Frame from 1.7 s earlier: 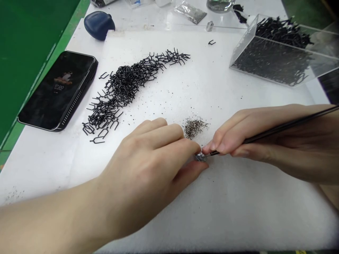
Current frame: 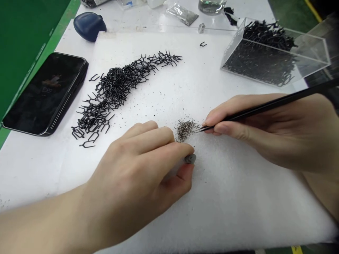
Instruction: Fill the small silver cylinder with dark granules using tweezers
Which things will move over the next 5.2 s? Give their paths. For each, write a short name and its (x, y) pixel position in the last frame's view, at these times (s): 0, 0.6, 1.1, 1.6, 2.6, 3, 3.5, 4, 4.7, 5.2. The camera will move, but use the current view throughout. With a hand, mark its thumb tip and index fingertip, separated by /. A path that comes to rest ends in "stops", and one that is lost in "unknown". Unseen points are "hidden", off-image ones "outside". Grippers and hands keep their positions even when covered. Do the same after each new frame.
black tweezers: (269, 106) (269, 121) (259, 130) (256, 130) hidden hidden hidden hidden hidden hidden
small silver cylinder: (190, 159) (190, 158) (190, 158) (190, 160) (183, 153) (178, 148) (179, 150) (179, 139) (199, 132) (198, 132)
black forked plastic piece: hidden hidden hidden hidden hidden hidden (160, 46) (205, 100) hidden hidden
left hand: (184, 157)/(184, 160) (184, 159)/(179, 165) (183, 157)/(184, 156) (185, 159)/(184, 155) (181, 159)/(183, 153) (174, 154)/(179, 148) (176, 158)/(183, 151) (207, 157)/(193, 134) (206, 153)/(205, 118) (206, 154)/(205, 119)
right hand: (214, 130)/(211, 130) (219, 153)/(214, 153) (217, 156)/(213, 156) (216, 155)/(212, 157) (157, 65)/(161, 60) (150, 63)/(157, 57) (148, 42)/(156, 46) unknown

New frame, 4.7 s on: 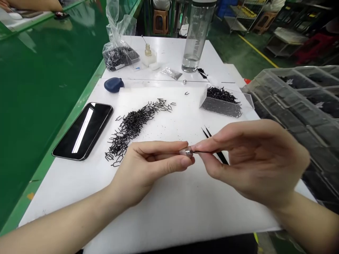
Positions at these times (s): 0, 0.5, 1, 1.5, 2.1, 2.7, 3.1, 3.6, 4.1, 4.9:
small silver cylinder: (187, 152) (187, 152) (186, 152) (187, 152) (189, 162) (189, 163) (190, 160) (191, 157) (189, 164) (186, 172)
black forked plastic piece: (197, 152) (197, 152) (196, 153) (196, 153) (198, 164) (199, 164) (201, 161) (204, 158) (213, 134) (209, 142)
left hand: (191, 162)/(189, 145) (192, 163)/(189, 146) (191, 164)/(188, 147) (191, 164)/(188, 147) (196, 175)/(193, 156) (194, 174)/(193, 158) (194, 171)/(192, 156) (193, 167)/(194, 152) (193, 181)/(195, 184) (198, 186)/(215, 149)
right hand: (200, 160)/(219, 135) (199, 156)/(216, 141) (201, 156)/(219, 145) (201, 160)/(216, 147) (200, 164)/(214, 160) (201, 165)/(214, 166) (200, 165)/(220, 162) (200, 163)/(224, 158) (213, 138)/(238, 123) (205, 147)/(231, 132)

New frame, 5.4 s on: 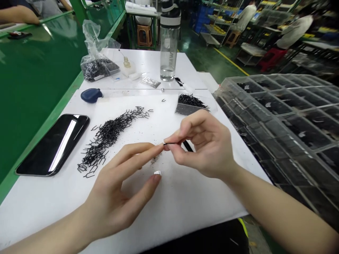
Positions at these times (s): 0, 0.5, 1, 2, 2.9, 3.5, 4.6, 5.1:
black tweezers: (188, 147) (188, 147) (188, 147) (186, 129) (183, 139) (180, 143) (181, 146) (180, 147)
black forked plastic piece: (166, 144) (206, 99) hidden hidden hidden hidden hidden hidden
left hand: (152, 176)/(167, 149) (154, 171)/(167, 167) (159, 177)/(166, 175) (159, 177)/(160, 176) (159, 174)/(159, 178) stops
right hand: (167, 152)/(182, 140) (209, 99)/(207, 97) (182, 146)/(183, 136) (167, 147)/(166, 147) (169, 154)/(168, 152) (169, 161)/(167, 158) (173, 165)/(165, 164) (171, 167)/(165, 166)

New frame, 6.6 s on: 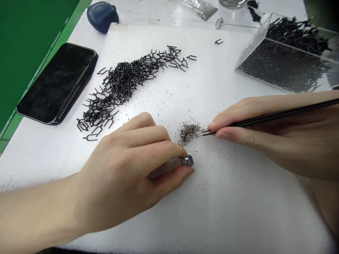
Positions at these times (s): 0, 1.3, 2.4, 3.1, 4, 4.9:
black tweezers: (270, 117) (276, 112) (276, 113) (270, 114) (276, 110) (267, 133)
right hand: (213, 133)/(214, 129) (216, 131)/(217, 132) (211, 132)/(212, 131) (213, 132)/(214, 130) (216, 130)/(221, 129) (209, 155)/(208, 159)

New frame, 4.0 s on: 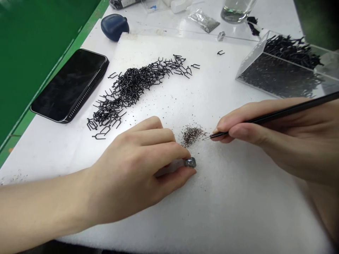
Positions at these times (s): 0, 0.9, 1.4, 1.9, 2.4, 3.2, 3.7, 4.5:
black tweezers: (273, 116) (266, 132) (265, 125) (266, 125) (264, 128) (265, 126) (265, 122) (270, 130)
right hand: (218, 133)/(222, 133) (211, 157)/(210, 160) (211, 152)/(210, 159) (213, 153)/(210, 155) (209, 156)/(209, 157) (212, 155)/(209, 156) (209, 151)/(210, 155) (218, 167)/(214, 167)

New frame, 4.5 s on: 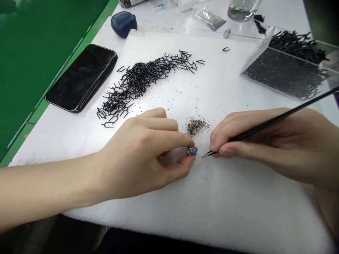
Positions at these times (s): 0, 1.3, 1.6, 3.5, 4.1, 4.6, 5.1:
black tweezers: (271, 123) (264, 117) hidden hidden hidden hidden hidden
small silver cylinder: (192, 151) (193, 152) (196, 151) (185, 143) (187, 146) (190, 146) (188, 134)
black forked plastic piece: (201, 62) (201, 62) (201, 62) (201, 62) (201, 62) (208, 47) hidden
left hand: (189, 154)/(193, 151) (193, 155)/(195, 152) (191, 154)/(193, 151) (184, 150)/(180, 141) (185, 153)/(187, 146) (184, 153)/(193, 147) (187, 147)/(201, 132)
right hand: (219, 155)/(215, 153) (216, 139)/(216, 142) (265, 96)/(260, 99) unknown

